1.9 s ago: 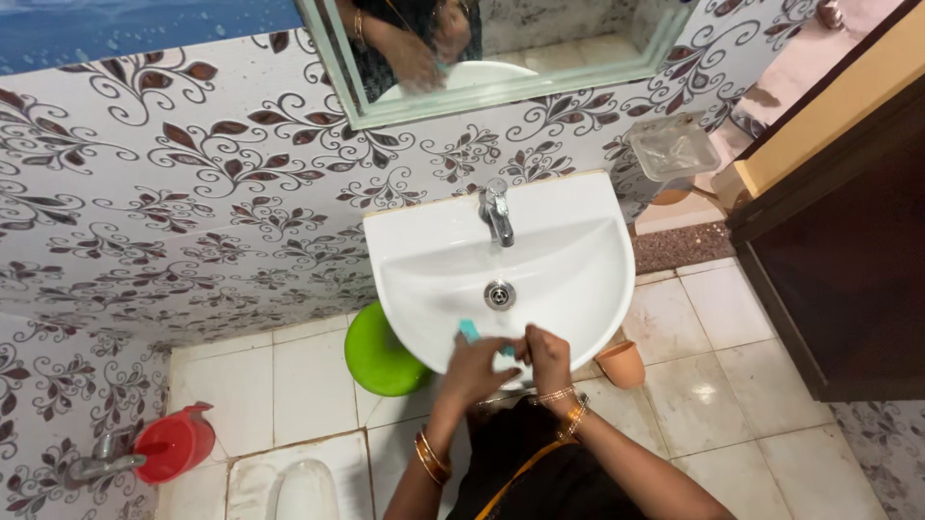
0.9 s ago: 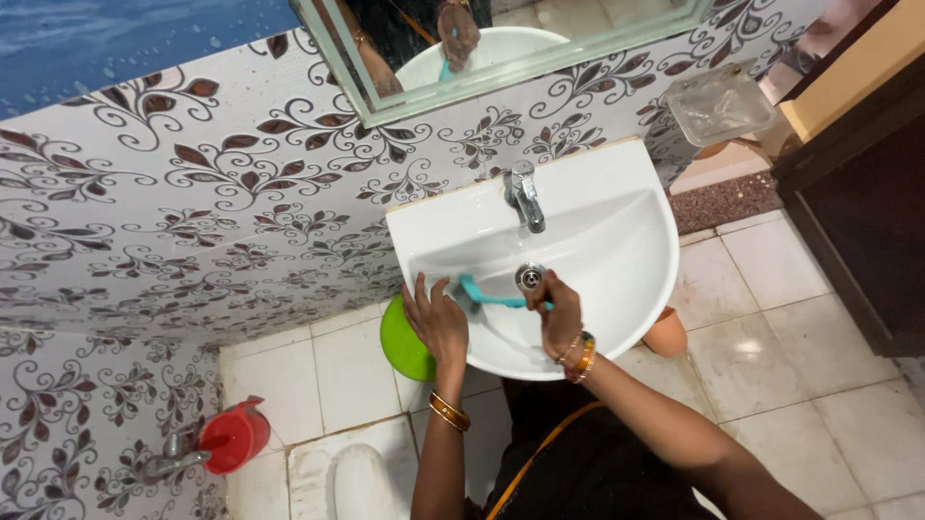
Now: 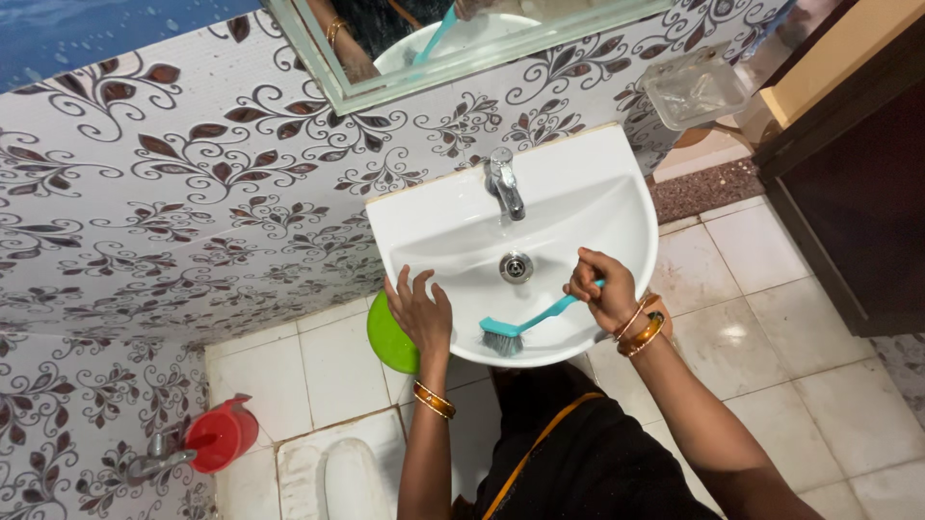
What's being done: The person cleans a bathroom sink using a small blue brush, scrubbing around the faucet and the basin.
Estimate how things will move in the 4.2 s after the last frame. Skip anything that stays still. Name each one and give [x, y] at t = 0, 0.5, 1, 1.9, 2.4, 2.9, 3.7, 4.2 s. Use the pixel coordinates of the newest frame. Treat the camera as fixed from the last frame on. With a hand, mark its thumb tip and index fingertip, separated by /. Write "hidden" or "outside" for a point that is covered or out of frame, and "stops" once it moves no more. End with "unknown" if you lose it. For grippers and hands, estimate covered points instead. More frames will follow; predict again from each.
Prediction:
turquoise scrub brush: [538, 318] [495, 292] [498, 298] [543, 306] [551, 284] [532, 302] [585, 282] [602, 270]
right hand: [585, 249]/[598, 285] [528, 268]/[528, 300] [513, 300]/[508, 325] [560, 270]/[568, 304] [557, 284]/[563, 311] [544, 315]/[548, 333] [551, 319]/[564, 331] [579, 286]/[587, 308]

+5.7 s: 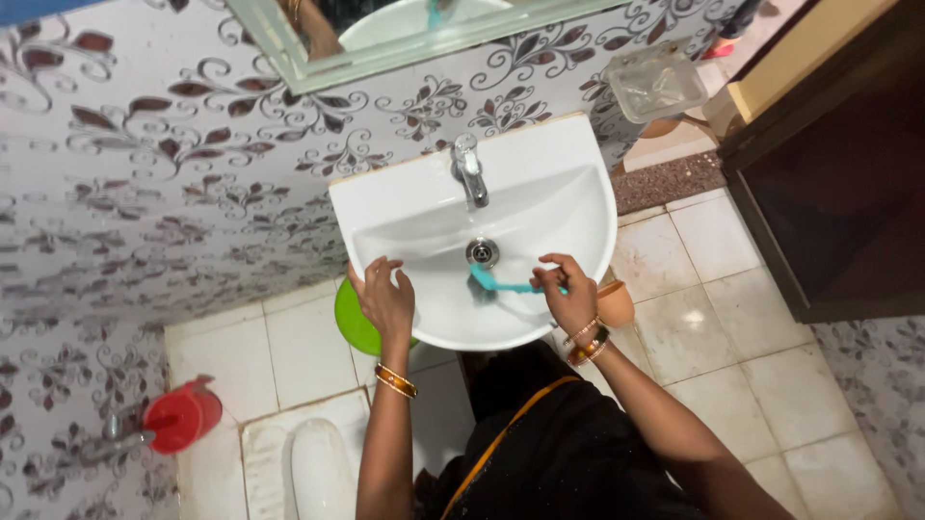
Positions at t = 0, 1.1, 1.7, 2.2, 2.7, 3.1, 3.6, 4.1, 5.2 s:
turquoise scrub brush: [513, 287] [549, 138] [527, 137] [522, 139] [511, 150] [515, 154] [510, 160] [531, 160] [509, 270]
left hand: [398, 276]/[400, 268] [365, 240]/[338, 236] [363, 239]/[339, 239] stops
right hand: [544, 271]/[545, 261] [642, 89]/[625, 117] [607, 120]/[586, 143] [618, 126]/[590, 148] [583, 157]/[558, 177] [588, 159]/[565, 176] [557, 188]/[539, 204] [548, 203]/[541, 212] [512, 256]/[501, 246]

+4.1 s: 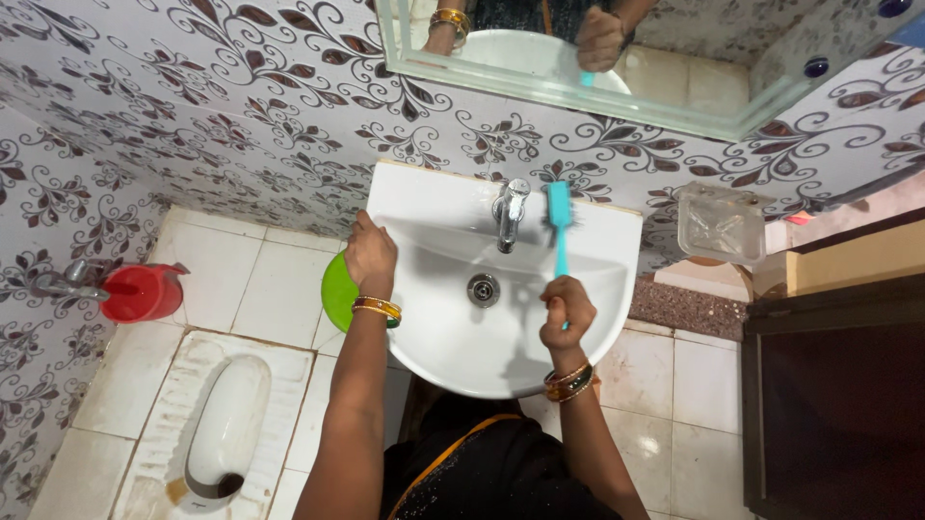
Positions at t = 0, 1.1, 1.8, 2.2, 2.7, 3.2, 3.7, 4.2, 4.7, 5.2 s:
turquoise scrub brush: [561, 248] [489, 332] [457, 222] [450, 227] [436, 232] [445, 237] [431, 276] [528, 332] [499, 340] [465, 371]
right hand: [555, 295]/[546, 299] [499, 321]/[494, 307] [424, 275]/[397, 261] [417, 278]/[385, 260] [390, 288]/[392, 278] [394, 286]/[397, 287] [402, 339]/[405, 339] [469, 369]/[468, 364] [475, 377]/[470, 372] [439, 437]/[433, 430]

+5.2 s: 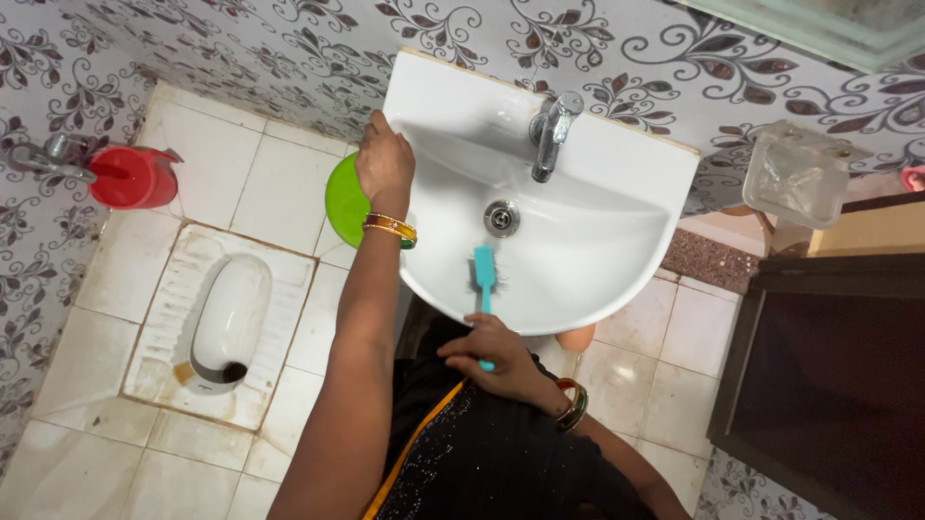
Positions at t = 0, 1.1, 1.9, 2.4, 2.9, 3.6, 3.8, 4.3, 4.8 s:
turquoise scrub brush: [486, 300] [507, 274] [477, 263] [486, 242] [472, 265] [489, 269] [507, 251] [495, 264] [496, 267]
right hand: [452, 365]/[446, 357] [486, 303]/[480, 295] [499, 286]/[491, 272] [467, 305]/[468, 274] [470, 308]/[506, 272] [477, 314]/[512, 268] [493, 287]/[500, 264] [488, 299]/[495, 284] [481, 309]/[495, 285]

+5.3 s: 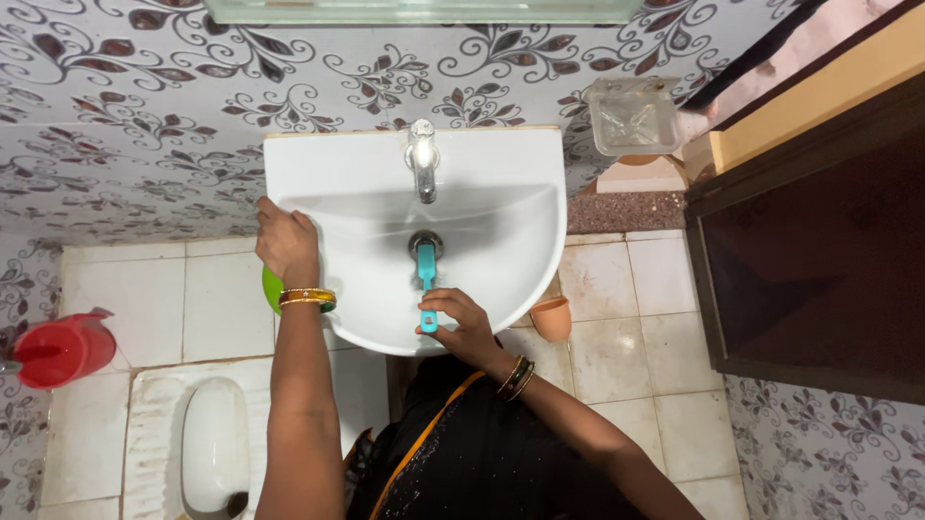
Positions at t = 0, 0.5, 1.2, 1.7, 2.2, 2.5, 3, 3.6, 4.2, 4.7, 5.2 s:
turquoise scrub brush: [426, 286] [429, 284] [428, 284] [427, 280] [435, 276] [429, 268] [436, 273] [442, 298] [443, 303] [438, 296] [445, 327]
right hand: [417, 332]/[421, 307] [425, 332]/[428, 301] [423, 332]/[425, 304] [427, 324]/[423, 300] [427, 321]/[428, 302] [426, 314]/[423, 291] [420, 321]/[422, 297] [430, 339]/[430, 318] [437, 336]/[435, 318] [443, 322]/[437, 305] [489, 333]/[465, 318]

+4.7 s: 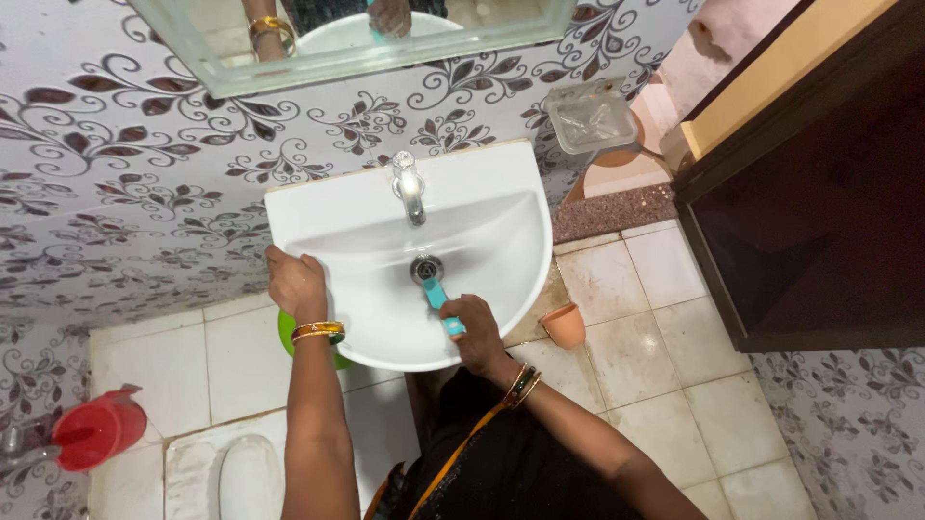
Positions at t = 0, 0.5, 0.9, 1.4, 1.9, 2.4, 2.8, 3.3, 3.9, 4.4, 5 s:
turquoise scrub brush: [442, 306] [452, 333] [431, 353] [443, 338] [463, 299] [435, 345] [430, 317] [455, 303] [465, 302] [487, 292] [469, 304]
right hand: [450, 329]/[444, 315] [494, 331]/[471, 323] [446, 361]/[438, 341] [454, 354]/[450, 337] [461, 309]/[465, 293] [451, 377]/[444, 342] [439, 369]/[428, 331] [458, 355]/[454, 326] [467, 346]/[463, 319] [498, 293]/[494, 298] [472, 294]/[475, 290]

